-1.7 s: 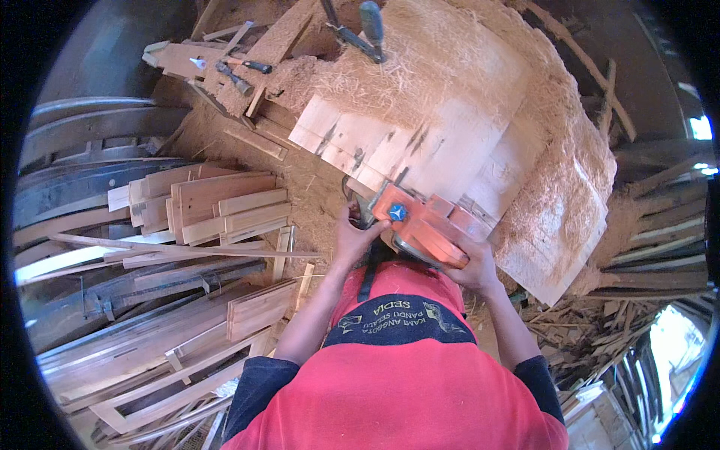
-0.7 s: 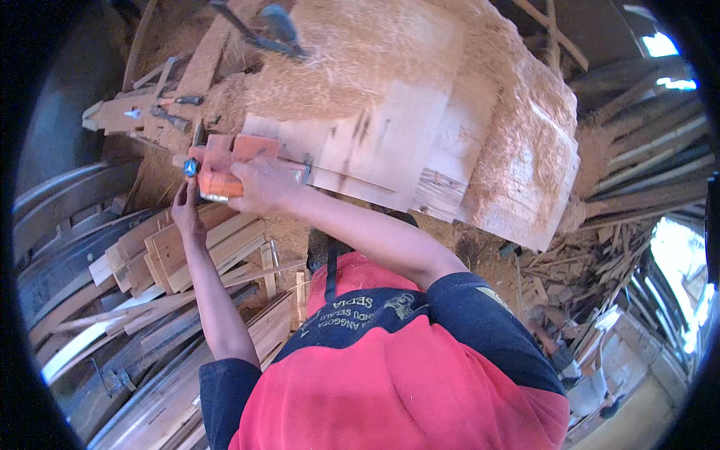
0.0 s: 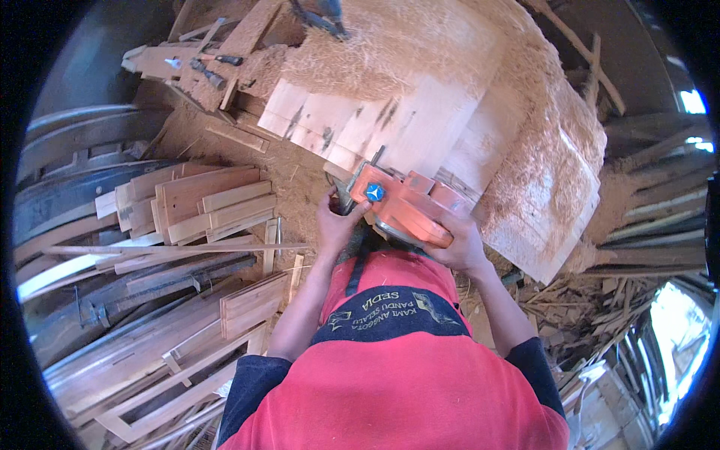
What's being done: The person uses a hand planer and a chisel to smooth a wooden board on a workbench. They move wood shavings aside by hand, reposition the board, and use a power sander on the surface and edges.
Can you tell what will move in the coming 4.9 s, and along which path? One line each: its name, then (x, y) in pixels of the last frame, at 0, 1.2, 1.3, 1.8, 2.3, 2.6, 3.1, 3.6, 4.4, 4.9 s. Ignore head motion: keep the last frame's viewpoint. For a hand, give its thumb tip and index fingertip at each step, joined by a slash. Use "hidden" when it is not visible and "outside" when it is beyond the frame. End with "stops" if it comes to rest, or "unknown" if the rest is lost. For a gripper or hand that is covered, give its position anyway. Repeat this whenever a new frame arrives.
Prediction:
orange electric hand planer: (407, 209) (240, 132) (251, 151) (420, 219) (329, 163) (278, 130) (421, 210) (265, 125) (322, 151) (375, 177)
left hand: (369, 204)/(343, 190) (201, 135)/(205, 129) (206, 152)/(209, 143) (381, 210)/(351, 196) (295, 156)/(274, 154) (241, 129)/(234, 129) (388, 203)/(349, 191) (226, 125)/(220, 128) (285, 143)/(268, 137) (334, 170)/(311, 163)
right hand: (423, 243)/(434, 227) (245, 164)/(255, 142) (259, 191)/(267, 165) (436, 266)/(444, 247) (342, 188)/(332, 155) (285, 155)/(273, 115) (452, 241)/(446, 225) (268, 144)/(264, 126) (345, 171)/(340, 158) (404, 213)/(399, 185)

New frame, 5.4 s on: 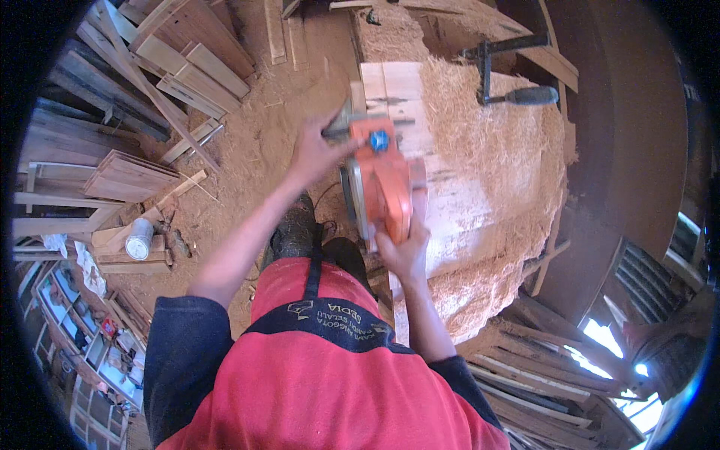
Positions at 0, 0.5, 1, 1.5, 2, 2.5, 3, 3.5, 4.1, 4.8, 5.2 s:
orange electric hand planer: (384, 183) (382, 145) (390, 226) (380, 76) (394, 265) (379, 87) (392, 240) (389, 202) (390, 161) (388, 186) (373, 64)
left hand: (361, 144)/(343, 112) (363, 103)/(351, 83) (367, 193)/(343, 156) (353, 37)/(340, 26) (373, 240)/(350, 199) (349, 41)/(335, 29) (368, 207)/(346, 169) (362, 165)/(342, 130) (367, 116)/(349, 89) (362, 148)/(337, 113) (345, 17)/(332, 8)
right hand: (383, 226)/(391, 211) (377, 181)/(395, 155) (386, 268)/(397, 253) (377, 102)/(387, 97) (389, 304)/(399, 291) (376, 108)/(388, 94) (385, 279)/(399, 264) (383, 247)/(395, 233) (380, 194)/(395, 179) (381, 229)/(393, 211) (369, 80)/(379, 68)

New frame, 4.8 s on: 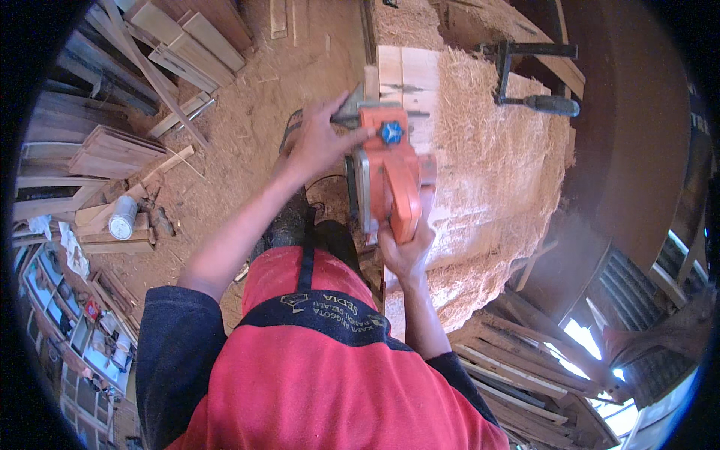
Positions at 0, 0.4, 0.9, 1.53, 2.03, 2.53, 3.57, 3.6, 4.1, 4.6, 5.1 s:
orange electric hand planer: (394, 178) (390, 47) (393, 263) (400, 85) (394, 240) (395, 200) (395, 248) (394, 243) (400, 88) (394, 215) (399, 150)
left hand: (368, 135)/(344, 96) outside (375, 237)/(353, 190) (375, 29)/(361, 12) (372, 202)/(351, 155) (371, 159)/(347, 112) (375, 218)/(356, 169) (375, 212)/(356, 163) (374, 43)/(354, 10) (375, 186)/(353, 132) (374, 112)/(354, 68)
right hand: (385, 223)/(398, 205) (388, 65)/(399, 53) (386, 300)/(396, 289) (399, 107)/(409, 93) (388, 275)/(398, 266) (385, 244)/(400, 231) (386, 286)/(395, 279) (386, 283)/(395, 275) (390, 116)/(404, 105) (384, 261)/(397, 247) (389, 202)/(402, 192)

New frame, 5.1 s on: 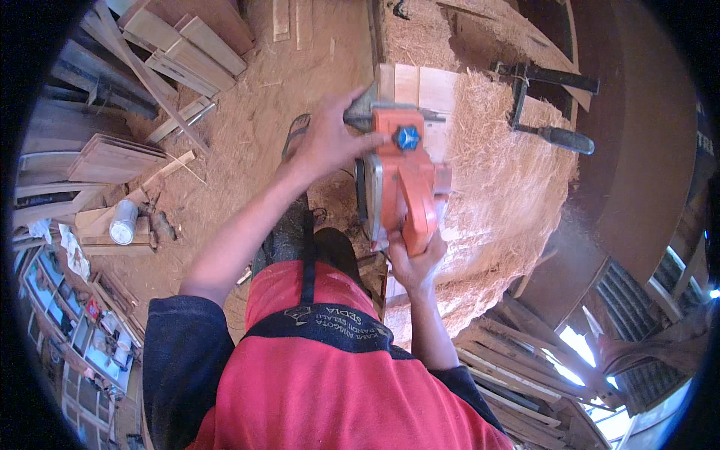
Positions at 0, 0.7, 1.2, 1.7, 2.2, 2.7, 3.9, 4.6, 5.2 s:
orange electric hand planer: (407, 183) (412, 97) (413, 349) (443, 341) stops
metal F-clamp with blue handle: (524, 100) (524, 100) (524, 100) (524, 100) (524, 100) (524, 100) (543, 85) (539, 79) outside
left hand: (382, 140)/(361, 91) (380, 9)/outside (334, 293)/(333, 280) (353, 306)/(350, 288) (373, 309)/(362, 292) (401, 263)/(389, 246) (527, 79)/(519, 74) (523, 69)/(515, 58) outside
right hand: (396, 234)/(408, 224) (417, 132)/(421, 119) (414, 381)/(420, 369) (443, 352)/(444, 350) (438, 350)/(443, 346) (477, 377)/(480, 373) (577, 113)/(567, 117) (536, 99)/(555, 112) (445, 213)/(452, 211)

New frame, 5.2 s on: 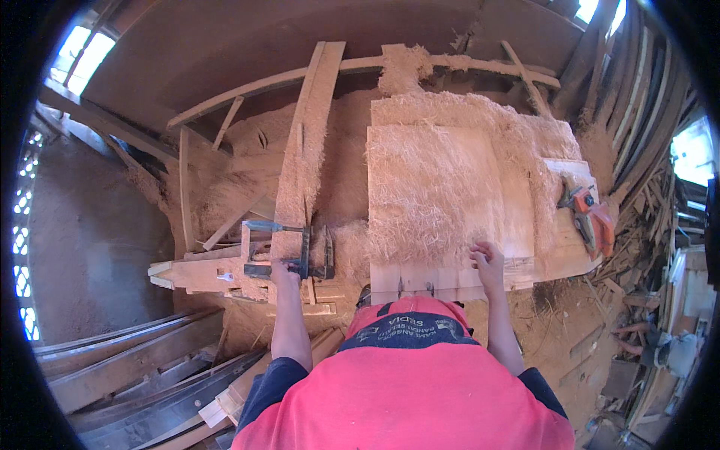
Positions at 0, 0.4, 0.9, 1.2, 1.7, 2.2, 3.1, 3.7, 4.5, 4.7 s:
wide pale wooden board: (433, 208) (433, 208) (436, 211) (455, 222) (562, 227) (473, 208) (453, 254) (472, 288) (455, 237) (458, 236)
metal F-clamp with blue handle: (288, 254) (307, 259) stops
left hand: (276, 257)/(277, 261) (284, 259)/(289, 257) (373, 289)/(371, 292) (400, 299)/(398, 297) (588, 300)/(582, 270) (474, 197)/(457, 191) (419, 328)/(425, 325) (408, 354)/(408, 349) (386, 290)/(380, 283) (384, 289)/(377, 282)
right hand: (474, 254)/(475, 242) (501, 279)/(506, 272) (491, 295)/(501, 282) (499, 296)/(507, 283) (506, 323)/(507, 317) (510, 325)/(510, 319) (517, 308)/(511, 309) (541, 315)/(536, 314) (527, 277)/(522, 276) (528, 279)/(522, 278)

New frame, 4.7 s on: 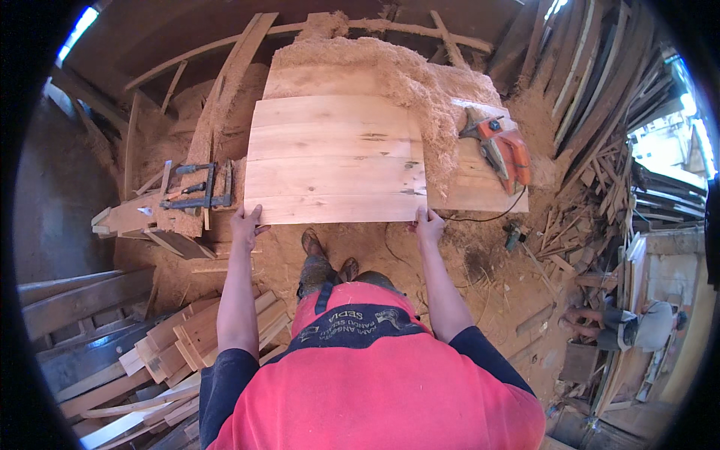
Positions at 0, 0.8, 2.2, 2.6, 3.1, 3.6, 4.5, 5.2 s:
metal F-clamp with blue handle: (202, 188) (202, 188) (238, 157) (241, 150) (237, 151) (231, 150) (249, 142) (238, 136)
left hand: (260, 207)/(257, 202) (266, 206)/(262, 198) (209, 161)/(207, 165) (213, 144)/(209, 151) (212, 140)/(207, 153) (220, 130)/(214, 139) (245, 122)/(241, 133) (243, 117)/(236, 131)
right hand: (422, 206)/(417, 207) (429, 232)/(433, 225) (211, 119)/(223, 107) (231, 128)/(228, 120) (215, 121)/(232, 123) (212, 103)/(225, 113) (237, 120)/(242, 117) (250, 124)/(258, 106)

